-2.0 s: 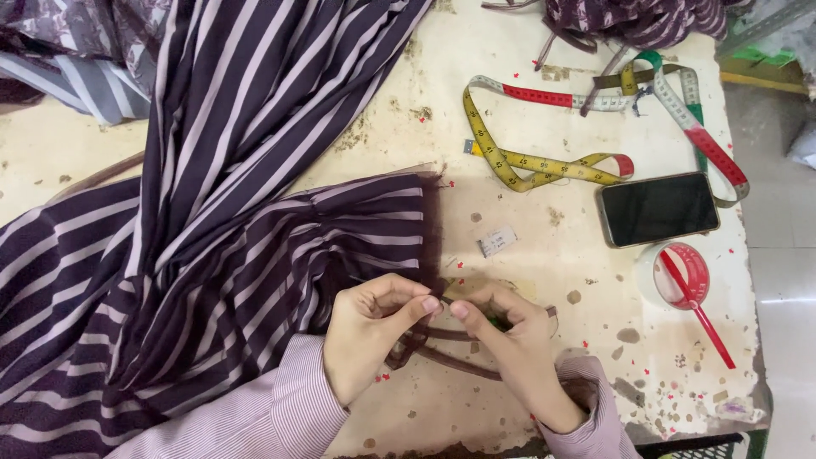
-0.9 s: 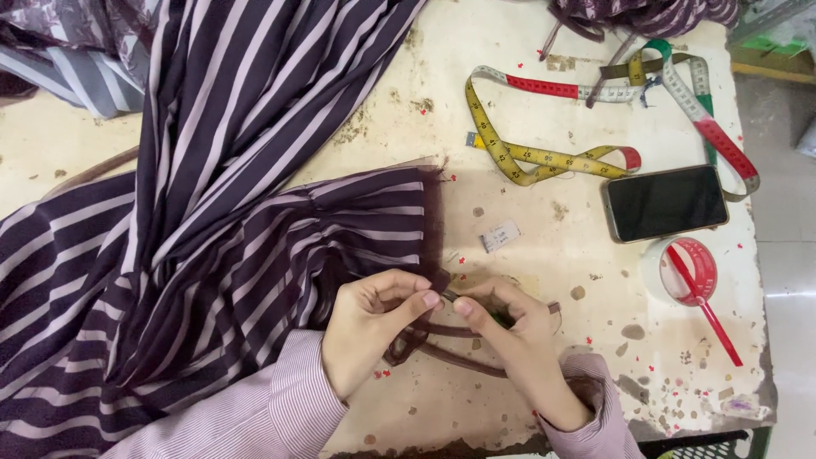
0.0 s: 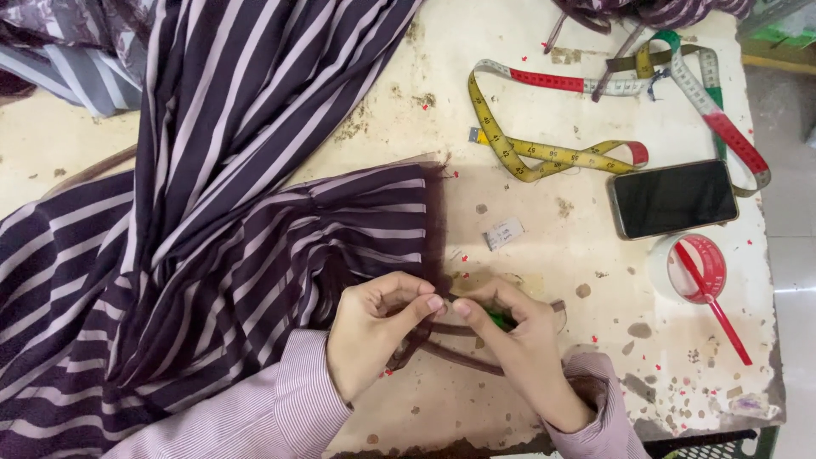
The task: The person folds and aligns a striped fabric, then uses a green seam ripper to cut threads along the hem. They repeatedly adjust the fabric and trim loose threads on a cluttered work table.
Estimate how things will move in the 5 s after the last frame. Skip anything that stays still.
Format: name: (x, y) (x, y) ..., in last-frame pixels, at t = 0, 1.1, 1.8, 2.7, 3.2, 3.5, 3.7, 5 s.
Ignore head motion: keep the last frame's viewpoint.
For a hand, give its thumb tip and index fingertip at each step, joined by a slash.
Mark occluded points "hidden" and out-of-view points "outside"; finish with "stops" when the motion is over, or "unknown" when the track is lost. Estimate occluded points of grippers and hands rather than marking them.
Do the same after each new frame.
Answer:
purple striped garment with ties: (191, 245) (189, 248) (189, 247) (191, 243) (192, 242) (192, 239) (192, 238) (159, 238)
green thread snips: (497, 320) (499, 322) (495, 320) (498, 322) (498, 322) (498, 318) (493, 317) (583, 237)
left hand: (438, 299)/(439, 301) (440, 303)/(439, 304) (443, 307)/(439, 312) (445, 309)/(439, 318) (446, 310)/(442, 315) (445, 308)/(441, 312) (444, 310)/(441, 314) (324, 282)/(345, 239)
right hand: (460, 305)/(460, 311) (459, 309)/(461, 311) (458, 310)/(463, 318) (455, 310)/(459, 319) (459, 311)/(463, 321) (461, 308)/(464, 320) (458, 308)/(463, 321) (335, 267)/(346, 260)

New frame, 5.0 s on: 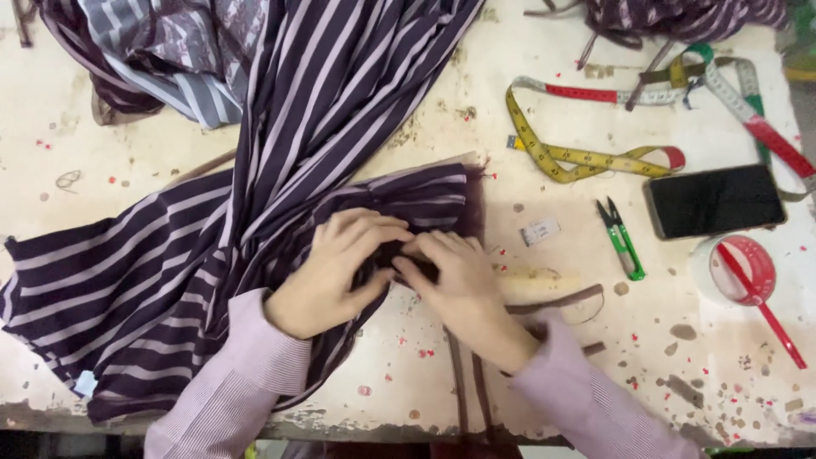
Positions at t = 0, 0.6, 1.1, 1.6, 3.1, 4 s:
purple striped garment with ties: (268, 229) (272, 241) (273, 233) (289, 195) (288, 222) (260, 241)
left hand: (388, 273)/(408, 236) (390, 257)/(394, 251) (369, 233)/(373, 222) (343, 229)/(348, 212) (404, 278)/(405, 272) (408, 292)/(410, 266)
right hand: (397, 261)/(406, 257) (608, 280)/(621, 305) (613, 292)/(598, 304) (654, 307)/(654, 300) (609, 326)/(606, 294) (665, 298)/(669, 296)

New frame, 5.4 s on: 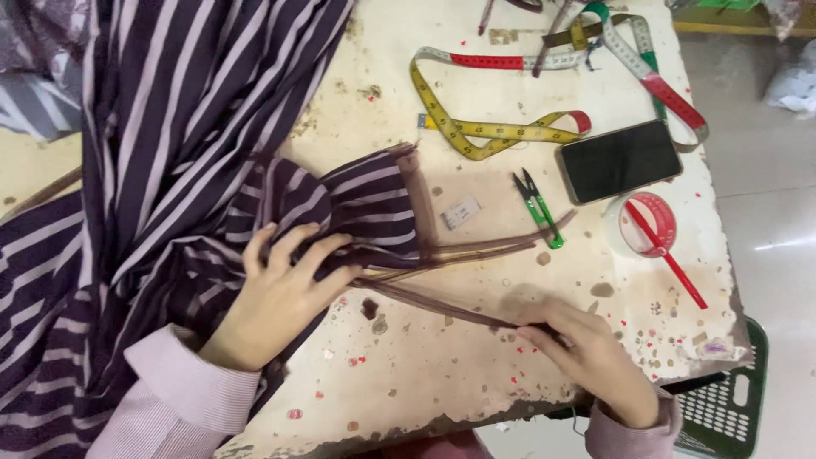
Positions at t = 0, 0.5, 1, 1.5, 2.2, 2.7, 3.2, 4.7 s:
purple striped garment with ties: (140, 255) (137, 239) (133, 263) (138, 270) (181, 240) (177, 237) (187, 240) (178, 231)
green thread snips: (538, 209) (538, 209) (538, 209) (538, 209) (538, 209) (538, 209) (538, 209) (532, 194)
left hand: (342, 285)/(353, 270) (337, 285)/(347, 269) (308, 273)/(330, 244) (334, 291)/(346, 292) (368, 244)/(386, 239) (223, 271)/(248, 290) (218, 270)/(238, 261) (255, 260)/(278, 273)
right hand: (519, 335)/(514, 323) (572, 294)/(567, 274) (604, 235)/(604, 232) (578, 167)/(571, 160) (388, 272)/(372, 253) (476, 267)/(465, 255) (501, 253)/(492, 240) (525, 215)/(527, 178)

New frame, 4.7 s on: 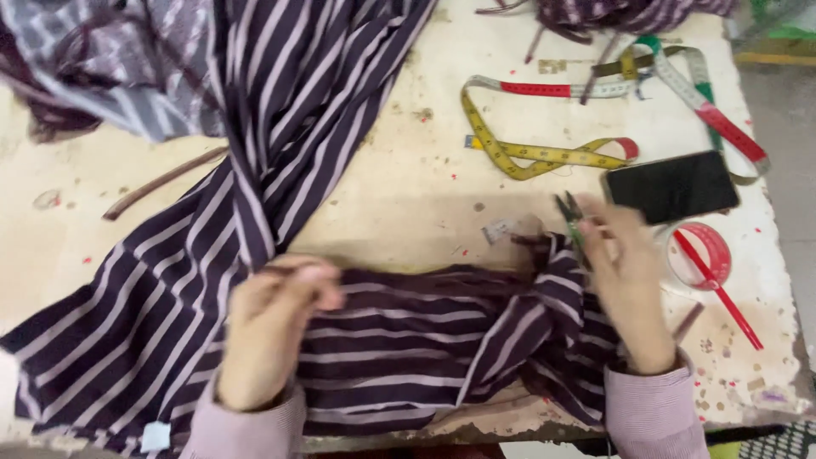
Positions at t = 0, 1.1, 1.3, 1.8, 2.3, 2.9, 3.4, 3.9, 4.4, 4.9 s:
purple striped garment with ties: (255, 242) (249, 255) (253, 253) (259, 258) (259, 259) (260, 262) (261, 260) (259, 260) (261, 248) (255, 218)
green thread snips: (575, 227) (478, 286) (472, 290) hidden hidden hidden (447, 274) (517, 212) stops
left hand: (314, 272)/(333, 285) (419, 309)/(414, 310) (413, 299)/(409, 307) (408, 296)/(407, 307) (407, 293)/(406, 304) (406, 292)/(405, 299) (408, 293)/(412, 293) (416, 300)/(412, 287) (440, 344)/(450, 333) (322, 313)/(320, 286)
right hand: (568, 247)/(570, 211) (425, 287)/(442, 301) (434, 287)/(440, 276) (427, 295)/(440, 311) (426, 294)/(437, 310) (425, 293)/(432, 305) (447, 283)/(441, 253) (461, 266)/(452, 225) (495, 312)/(477, 289) (626, 298)/(627, 287)

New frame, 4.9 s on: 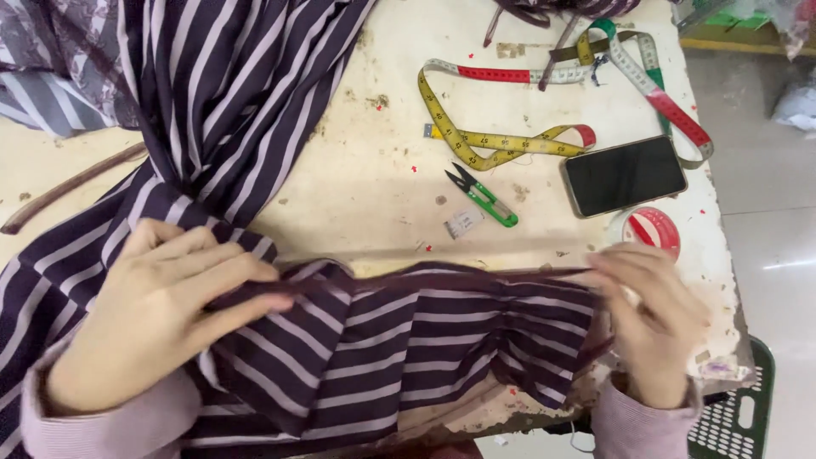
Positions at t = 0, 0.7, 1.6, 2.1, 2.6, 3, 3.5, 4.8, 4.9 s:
purple striped garment with ties: (198, 210) (210, 208) (226, 215) (321, 200) (260, 261) (252, 262) (206, 262) (186, 261) (186, 261)
left hand: (282, 312)/(278, 283) (278, 291)/(286, 290) (418, 381)/(429, 285) (426, 359)/(431, 329) (459, 350)/(495, 330) (517, 336)/(523, 324) (447, 336)/(464, 306) (469, 354)/(458, 337) (471, 351)/(453, 346)
right hand: (591, 280)/(592, 269) (521, 285)/(510, 252) (481, 349)/(459, 339) (473, 387)/(456, 351) (749, 327)/(760, 328) (519, 362)/(533, 300) (494, 330)/(488, 309) (489, 321)/(488, 342) (502, 342)/(504, 356)

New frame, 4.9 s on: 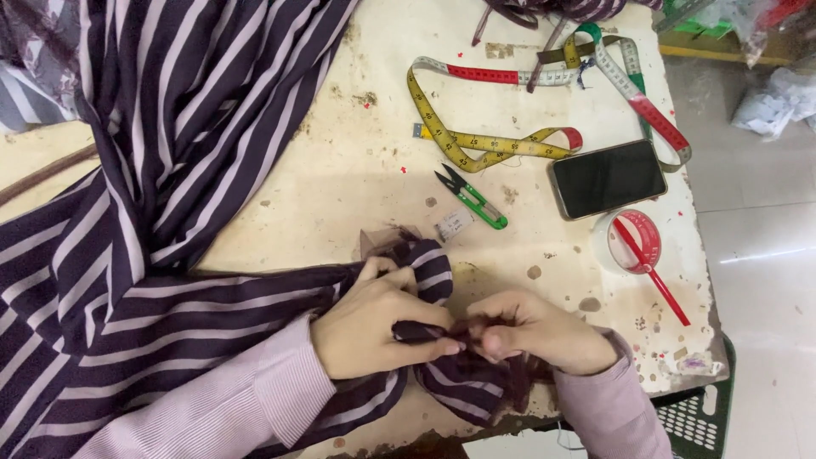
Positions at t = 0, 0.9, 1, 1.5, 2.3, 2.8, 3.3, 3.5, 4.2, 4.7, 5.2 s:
purple striped garment with ties: (143, 261) (139, 271) (157, 267) (184, 268) (182, 265) (201, 269) (199, 270) (199, 271) (192, 270) (173, 280) (179, 265)
left hand: (455, 351)/(436, 347) (306, 348)/(293, 359) (311, 351)/(301, 357) (286, 344)/(279, 353) (268, 339)/(262, 350) (274, 337)/(265, 349) (276, 335)/(268, 346) (279, 335)/(271, 346) (266, 352)/(280, 324) (316, 338)/(313, 306) (285, 326)/(292, 316)
right hand: (487, 342)/(488, 356) (530, 304)/(530, 270) (426, 349)/(426, 290) (472, 344)/(456, 331) (574, 282)/(560, 264) (558, 292)/(550, 277) (544, 293)/(538, 277) (537, 303)/(533, 271) (535, 309)/(533, 295) (568, 270)/(569, 264) (531, 302)/(524, 287)

